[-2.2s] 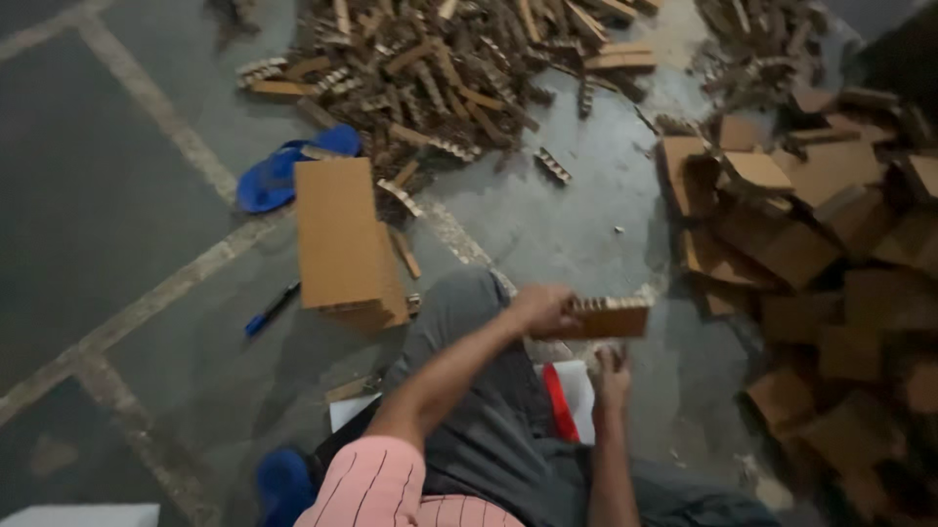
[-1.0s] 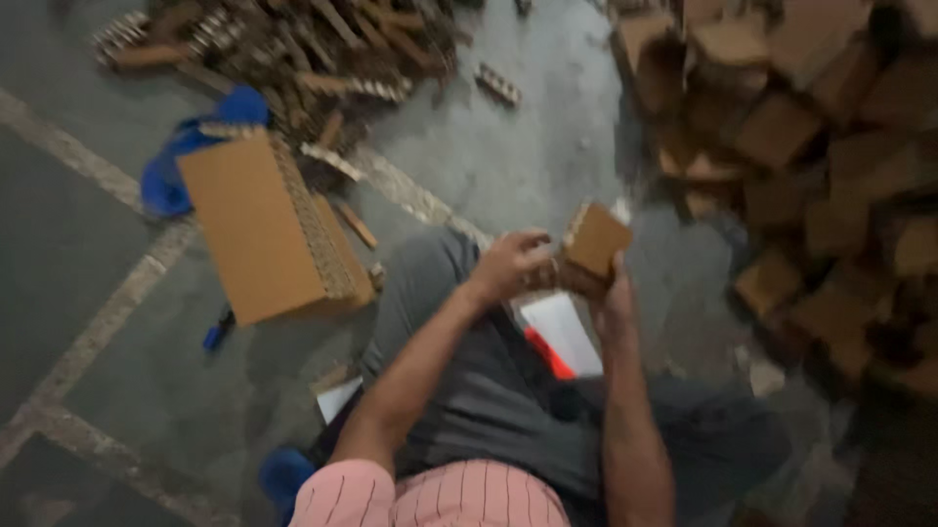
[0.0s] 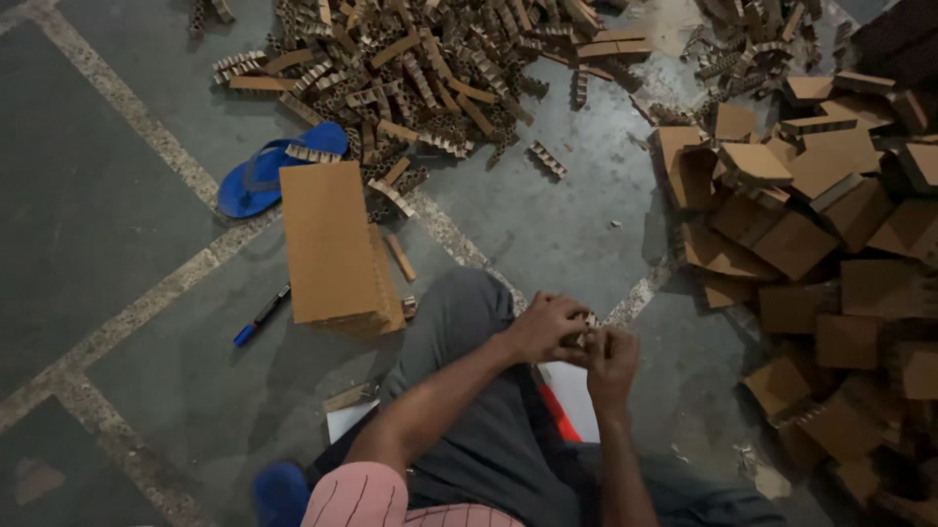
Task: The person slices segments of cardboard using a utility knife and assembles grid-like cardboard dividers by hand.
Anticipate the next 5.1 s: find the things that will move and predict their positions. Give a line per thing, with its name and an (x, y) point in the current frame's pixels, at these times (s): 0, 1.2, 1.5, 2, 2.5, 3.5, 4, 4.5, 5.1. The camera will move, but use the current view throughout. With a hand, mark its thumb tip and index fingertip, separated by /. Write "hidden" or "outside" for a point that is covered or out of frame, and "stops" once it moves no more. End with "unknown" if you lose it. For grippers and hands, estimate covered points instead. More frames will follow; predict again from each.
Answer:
red utility knife: (557, 413) (557, 413) (557, 413) (557, 413) (556, 380) (572, 313) (564, 281) (565, 277) (556, 350)
honeycomb cardboard piece: (582, 335) (580, 367) (681, 322) hidden hidden hidden hidden hidden hidden
honeycomb cardboard piece: (325, 242) (325, 242) (325, 242) (328, 230) (528, 212) (552, 297) stops
left hand: (582, 355)/(584, 331) (573, 361)/(588, 343) (577, 335)/(573, 311) (374, 241)/(299, 209) (517, 274)/(507, 188) (537, 312)/(550, 272) (545, 303)/(552, 271) (545, 305)/(553, 268) (541, 312)/(555, 268)
right hand: (595, 333)/(602, 333) (606, 340)/(590, 347) (713, 319)/(709, 315) (557, 382)/(570, 362) (544, 389)/(558, 382) (565, 344)/(581, 319) (556, 322)/(571, 290) (560, 318)/(574, 289) (558, 385)/(564, 354)

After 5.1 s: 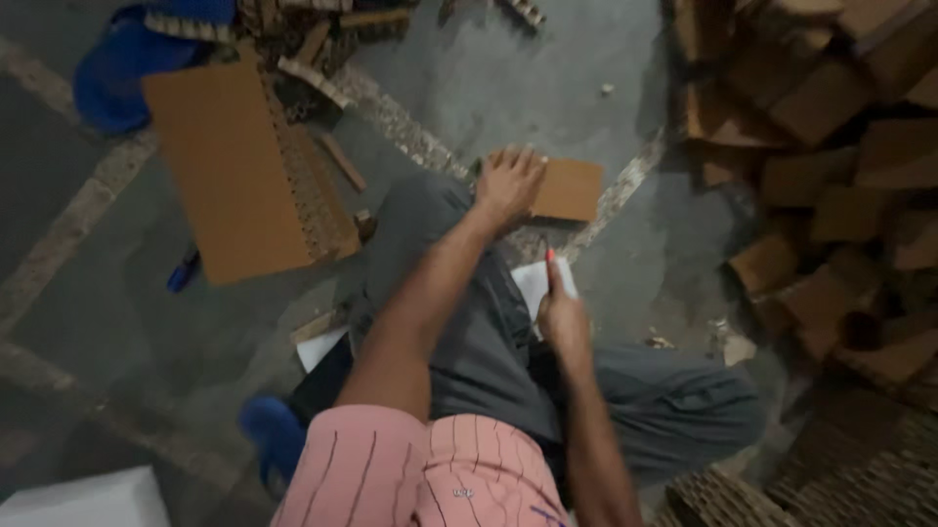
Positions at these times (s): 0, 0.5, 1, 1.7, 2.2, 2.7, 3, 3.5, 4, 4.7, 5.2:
red utility knife: (551, 263) (551, 307) (551, 307) (551, 307) (551, 307) (551, 307) (551, 307) (551, 307) (551, 307) (569, 266) (677, 268)
honeycomb cardboard piece: (542, 187) (574, 189) (581, 232) (573, 255) (569, 248) (556, 164) (573, 172) (594, 250) hidden hidden hidden
honeycomb cardboard piece: (227, 171) (227, 171) (227, 171) (227, 171) (227, 171) (227, 171) (227, 171) (227, 171) (227, 171) (264, 179) (569, 178)
left hand: (531, 212)/(545, 157) (563, 212)/(547, 186) (570, 275)/(574, 245) (569, 288)/(582, 260) (572, 275)/(595, 252) (554, 178)/(530, 157) (575, 190)/(559, 161) (589, 249)/(599, 221) (552, 185)/(547, 160) (339, 182)/(216, 128) (536, 223)/(569, 152)
right hand: (553, 294)/(558, 259) (576, 246)/(601, 223) (619, 244)/(597, 228) (619, 242)/(624, 231) (589, 246)/(589, 244) (627, 249)/(647, 257) (715, 124)/(708, 106) (631, 222)/(606, 231) (728, 251)/(737, 244) (558, 276)/(572, 263) (643, 270)/(654, 261)

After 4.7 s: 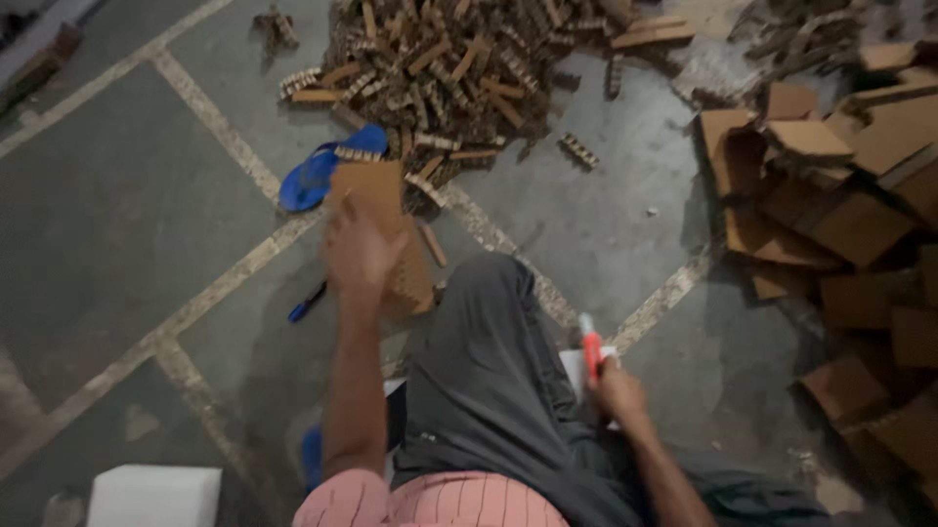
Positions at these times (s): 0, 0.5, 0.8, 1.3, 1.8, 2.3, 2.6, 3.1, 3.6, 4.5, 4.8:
red utility knife: (591, 354) (682, 359) (659, 345) (673, 335) (608, 306) (607, 274) (602, 268) (601, 260) (607, 279) (610, 397) (610, 397)
honeycomb cardboard piece: (365, 227) (597, 279) (607, 291) (604, 298) (600, 293) (602, 291) (603, 286) (603, 281) (608, 280) (630, 326) (646, 334)
left hand: (407, 233)/(348, 191) (566, 314)/(596, 258) (570, 304)/(597, 260) (580, 289)/(591, 274) (571, 311)/(598, 272) (584, 298)/(601, 269) (593, 295)/(603, 264) (592, 290)/(602, 262) (586, 292)/(602, 264) (615, 330)/(611, 308) (612, 350)/(626, 318)
right hand: (589, 374)/(604, 366) (666, 374)/(680, 368) (650, 372)/(664, 360) (662, 361)/(680, 349) (606, 343)/(630, 312) (603, 317)/(620, 286) (601, 310)/(616, 280) (602, 305)/(617, 272) (614, 322)/(620, 291) (648, 319)/(659, 310) (669, 347)/(665, 332)

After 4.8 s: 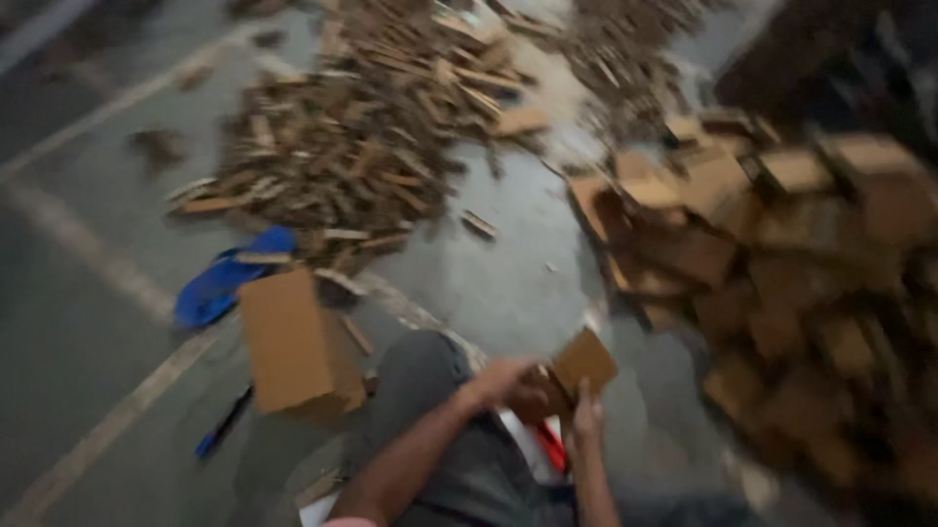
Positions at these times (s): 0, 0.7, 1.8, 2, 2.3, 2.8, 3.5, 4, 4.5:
red utility knife: (550, 445) (550, 445) (550, 445) (550, 445) (550, 445) (550, 445) (526, 417) (579, 387) (572, 378)
honeycomb cardboard piece: (566, 376) (549, 387) (540, 398) (542, 417) (564, 392) hidden hidden hidden hidden
honeycomb cardboard piece: (286, 340) (286, 340) (286, 340) (286, 340) (286, 340) (286, 340) (285, 326) (522, 286) (512, 329)
left hand: (542, 399)/(546, 366) (541, 405)/(539, 388) (533, 399)/(544, 374) (526, 414)/(547, 399) (531, 382)/(534, 381) (493, 331)/(488, 306) (332, 350)/(259, 319) (520, 340)/(508, 261) (500, 352)/(497, 303)
right hand: (587, 382)/(580, 370) (560, 394)/(571, 383) (568, 333)/(575, 324) (564, 393)/(554, 400) (601, 373)/(604, 373) (593, 396)/(603, 387) (525, 437)/(538, 431) (570, 407)/(581, 402) (564, 392)/(574, 381)

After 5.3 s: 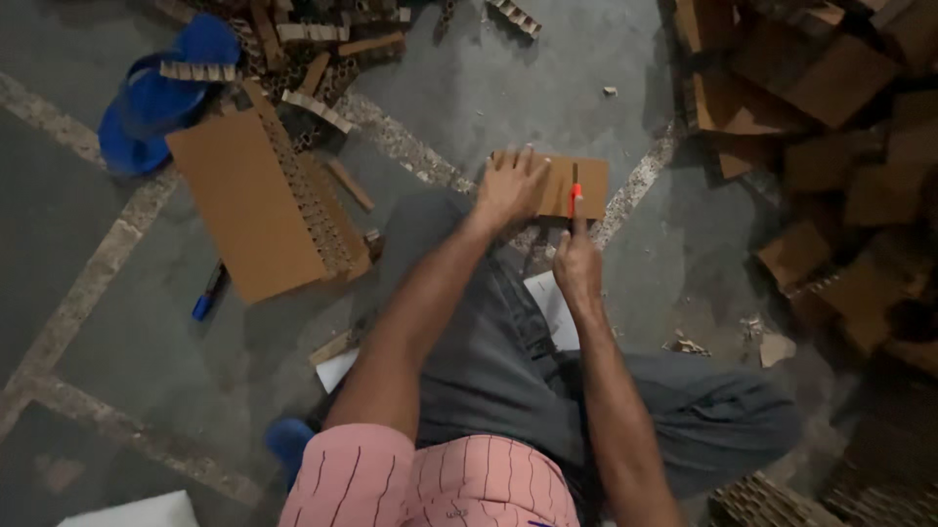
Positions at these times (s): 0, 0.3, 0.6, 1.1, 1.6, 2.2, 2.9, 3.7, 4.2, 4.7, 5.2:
red utility knife: (576, 198) (560, 176) (556, 170) (560, 160) (552, 155) (548, 226) (565, 331) stops
honeycomb cardboard piece: (550, 186) (551, 182) (549, 177) (551, 174) (550, 174) (544, 183) (579, 198) (600, 251) (591, 269) (585, 258) (580, 239)
narrow honeycomb cardboard strip: hidden hidden hidden hidden hidden hidden hidden hidden hidden (684, 236) (591, 152)
left hand: (530, 212)/(545, 162) (536, 200)/(547, 154) (536, 192)/(548, 147) (536, 197)/(546, 149) (534, 192)/(545, 148) (533, 190)/(545, 158) (562, 207)/(552, 177) (571, 278)/(591, 247) (577, 286)/(586, 258) (581, 264)/(582, 231) (574, 248)/(570, 219)
right hand: (563, 233)/(582, 194) (558, 220)/(573, 181) (557, 216)/(572, 177) (559, 212)/(576, 173) (559, 196)/(570, 155) (557, 257)/(558, 219) (579, 250)/(599, 220) (631, 249)/(620, 232) (589, 273)/(605, 257) (677, 242)/(669, 246) (702, 149)/(734, 127)

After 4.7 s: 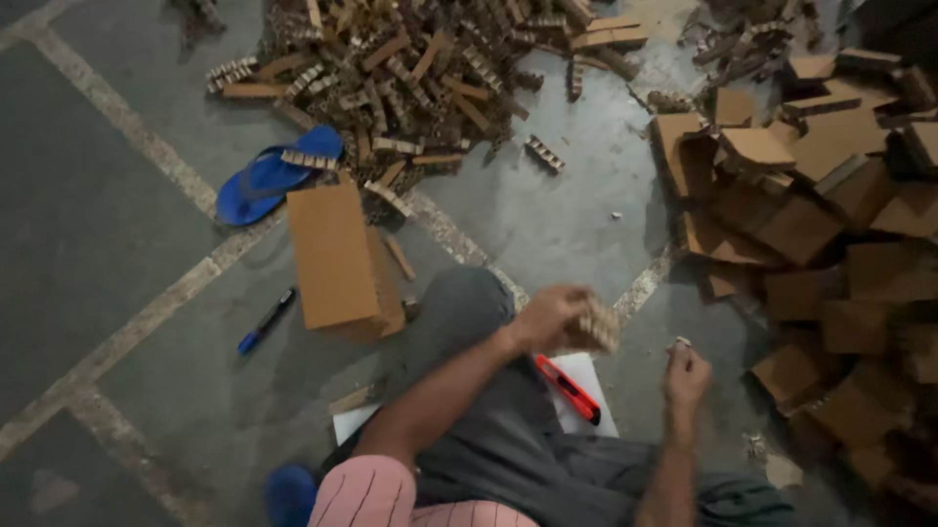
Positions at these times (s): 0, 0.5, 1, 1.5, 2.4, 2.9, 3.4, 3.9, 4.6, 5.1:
red utility knife: (569, 389) (569, 389) (569, 389) (569, 389) (578, 355) (665, 353) (606, 316) (589, 272) (583, 261) (574, 345)
honeycomb cardboard piece: (591, 325) (588, 317) (579, 356) hidden hidden hidden hidden hidden hidden hidden
honeycomb cardboard piece: (331, 255) (331, 255) (331, 255) (331, 255) (369, 242) (582, 276) (570, 294) (576, 291) (577, 288) (569, 291)
narrow honeycomb cardboard strip: (682, 344) (599, 260) (510, 169) stops
left hand: (587, 338)/(589, 310) (582, 330)/(580, 305) (575, 354)/(586, 340) (567, 282)/(568, 273) (421, 258)/(377, 201) (543, 310)/(559, 248) (556, 292)/(571, 265) (558, 302)/(573, 263) stops
right hand: (673, 343)/(667, 347) (673, 235)/(693, 222) (623, 344)/(602, 345) (751, 312)/(765, 296) (571, 371)/(581, 360) (635, 368)/(649, 354) (588, 356)/(611, 325) (580, 317)/(595, 287) (583, 294)/(590, 266) (577, 393)/(582, 355)

